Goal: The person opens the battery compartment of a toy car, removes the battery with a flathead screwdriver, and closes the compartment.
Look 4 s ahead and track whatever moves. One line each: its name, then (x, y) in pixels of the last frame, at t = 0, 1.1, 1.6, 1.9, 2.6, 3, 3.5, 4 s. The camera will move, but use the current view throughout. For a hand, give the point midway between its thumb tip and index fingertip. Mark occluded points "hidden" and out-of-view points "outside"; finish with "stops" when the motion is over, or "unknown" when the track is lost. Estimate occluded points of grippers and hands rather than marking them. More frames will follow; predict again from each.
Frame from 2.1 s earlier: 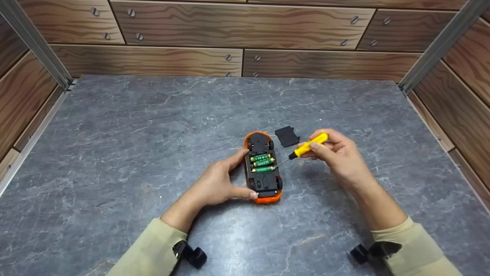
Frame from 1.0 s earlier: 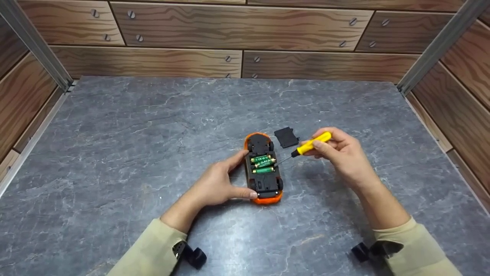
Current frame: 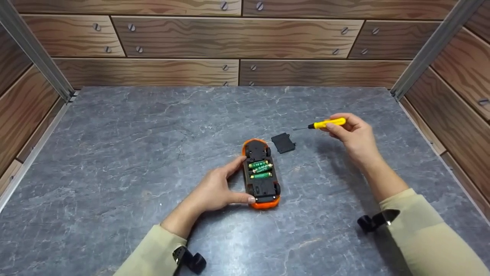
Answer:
yellow-handled screwdriver: (322, 125) (311, 136) stops
left hand: (258, 179) (258, 179) (258, 179) (259, 179) (258, 179) (258, 178) (262, 183) (263, 210)
right hand: (332, 126) (322, 141) (322, 142) (322, 141) (326, 136) (312, 141) (288, 157) (282, 163)

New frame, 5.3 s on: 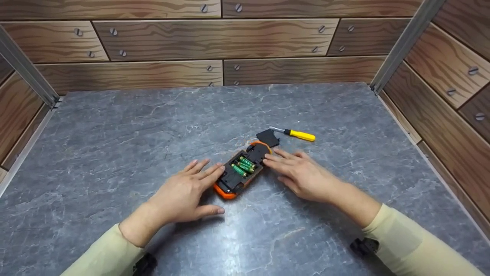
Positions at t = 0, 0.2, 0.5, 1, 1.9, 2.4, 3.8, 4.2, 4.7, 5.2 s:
left hand: (232, 190) (232, 187) (232, 182) (233, 175) stops
right hand: (277, 173) (278, 177) (278, 183) (277, 187) (269, 165) (259, 164) (254, 169) (254, 171) (254, 173) (259, 164)

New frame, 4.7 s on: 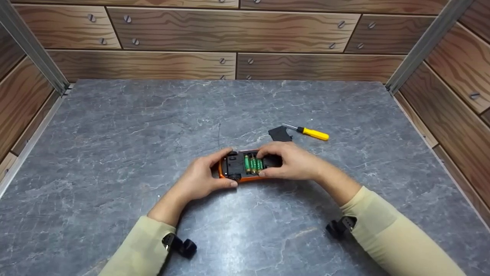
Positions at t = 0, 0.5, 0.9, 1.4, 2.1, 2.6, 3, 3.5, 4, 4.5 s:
green AA battery: (260, 164) (266, 156) (293, 141) (303, 148) stops
right hand: (266, 170) (272, 161) (299, 146) (308, 152) (307, 153) (306, 152) (306, 150) (302, 141) (269, 162) (260, 166)

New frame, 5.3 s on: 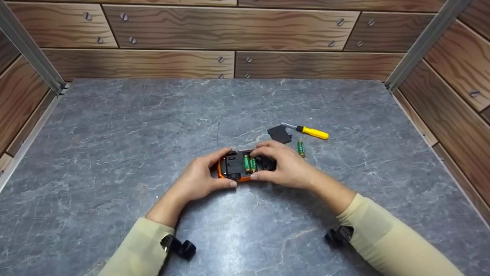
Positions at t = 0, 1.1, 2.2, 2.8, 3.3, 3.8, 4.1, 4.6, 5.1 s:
green AA battery: (253, 164) (254, 167) (300, 142) (314, 144) (311, 148) stops
right hand: (259, 169) (261, 172) (302, 147) (317, 149) (313, 153) stops

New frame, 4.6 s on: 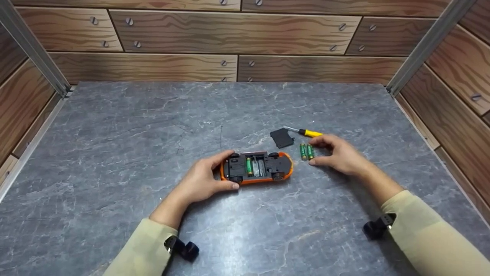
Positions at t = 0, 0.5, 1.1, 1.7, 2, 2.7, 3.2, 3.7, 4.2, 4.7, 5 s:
right hand: (315, 156) (314, 155) (317, 150) (291, 148) (267, 157) (256, 169) stops

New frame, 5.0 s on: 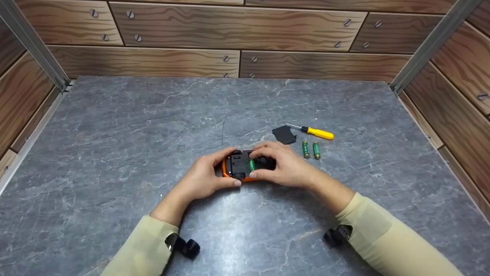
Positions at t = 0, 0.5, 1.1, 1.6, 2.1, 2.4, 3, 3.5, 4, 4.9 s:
green AA battery: (252, 165) (252, 166) (262, 155) (308, 137) (326, 141) (327, 147) (325, 150) stops
right hand: (257, 169) (258, 172) (267, 160) (312, 141) (329, 145) (329, 150) (328, 154) (327, 155) (327, 155) (329, 147)

